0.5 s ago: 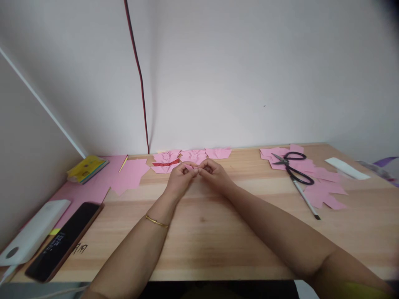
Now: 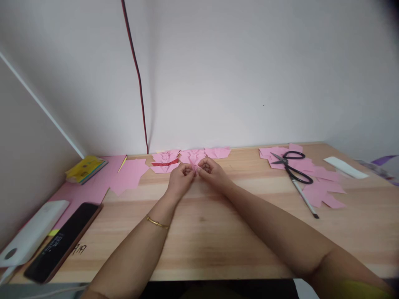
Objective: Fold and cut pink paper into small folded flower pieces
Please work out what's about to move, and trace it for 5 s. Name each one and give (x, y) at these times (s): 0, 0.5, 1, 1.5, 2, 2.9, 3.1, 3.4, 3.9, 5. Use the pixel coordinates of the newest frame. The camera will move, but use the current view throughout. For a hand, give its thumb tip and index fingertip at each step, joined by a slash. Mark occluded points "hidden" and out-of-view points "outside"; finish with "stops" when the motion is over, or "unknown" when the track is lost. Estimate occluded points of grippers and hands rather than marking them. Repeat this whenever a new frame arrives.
right hand: (197, 169)/(200, 168) (198, 169)/(200, 170) (197, 169)/(199, 170) (198, 170)/(199, 166) (200, 170)/(200, 170) (199, 168)/(200, 171) (198, 170)/(201, 172) (198, 171)/(201, 174) (201, 168)/(203, 172) (203, 162)/(203, 170)

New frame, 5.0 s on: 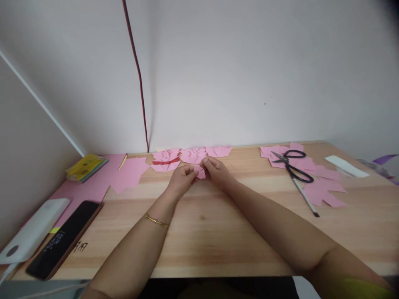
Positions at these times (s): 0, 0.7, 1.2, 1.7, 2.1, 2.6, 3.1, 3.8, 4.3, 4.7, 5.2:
left hand: (200, 172)/(197, 177) (200, 170)/(197, 177) (197, 168)/(194, 171) (197, 167)/(196, 171) (198, 167)/(196, 173) (197, 164)/(200, 166) (197, 168)/(197, 172) (194, 165)/(195, 168) (197, 168)/(198, 169) stops
right hand: (204, 161)/(204, 168) (198, 168)/(199, 170) (201, 164)/(200, 170) (199, 166)/(201, 171) (199, 166)/(204, 172) (201, 165)/(203, 171) (200, 165)/(203, 171) (199, 169)/(198, 165) (198, 172)/(199, 171) (199, 166)/(199, 169) (199, 165)/(198, 165)

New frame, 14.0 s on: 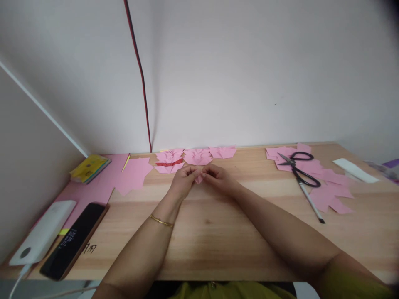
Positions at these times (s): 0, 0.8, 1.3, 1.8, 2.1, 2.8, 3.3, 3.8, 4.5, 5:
small folded pink paper piece: (199, 177) (200, 172) (205, 177) (201, 169) (200, 174) (201, 171) (204, 176) (201, 168) (200, 176) (199, 171)
right hand: (202, 175)/(205, 178) (205, 168)/(206, 170) (205, 171)/(208, 176) unknown

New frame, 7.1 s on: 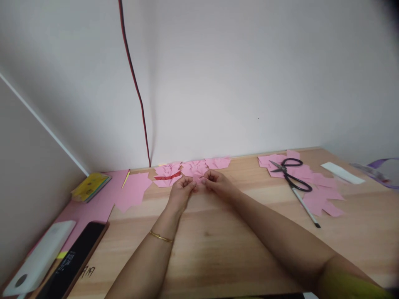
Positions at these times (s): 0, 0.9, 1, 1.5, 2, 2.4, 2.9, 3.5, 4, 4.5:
small folded pink paper piece: (198, 179) (198, 181) (196, 178) (196, 175) (192, 177) (191, 177) (190, 177) (190, 179) (191, 182) (193, 182)
white pen with black ends: (305, 207) (305, 207) (305, 207) (305, 207) (305, 207) (305, 207) (305, 207) (282, 204) (204, 177) (210, 176)
left hand: (197, 182)/(194, 183) (195, 179)/(195, 183) (192, 177)/(191, 182) (190, 177)/(188, 180) (194, 180)/(189, 180) (192, 178)/(187, 179) (191, 179)/(184, 180) (193, 180)/(185, 182) (198, 181)/(195, 179) (199, 181)/(199, 179)

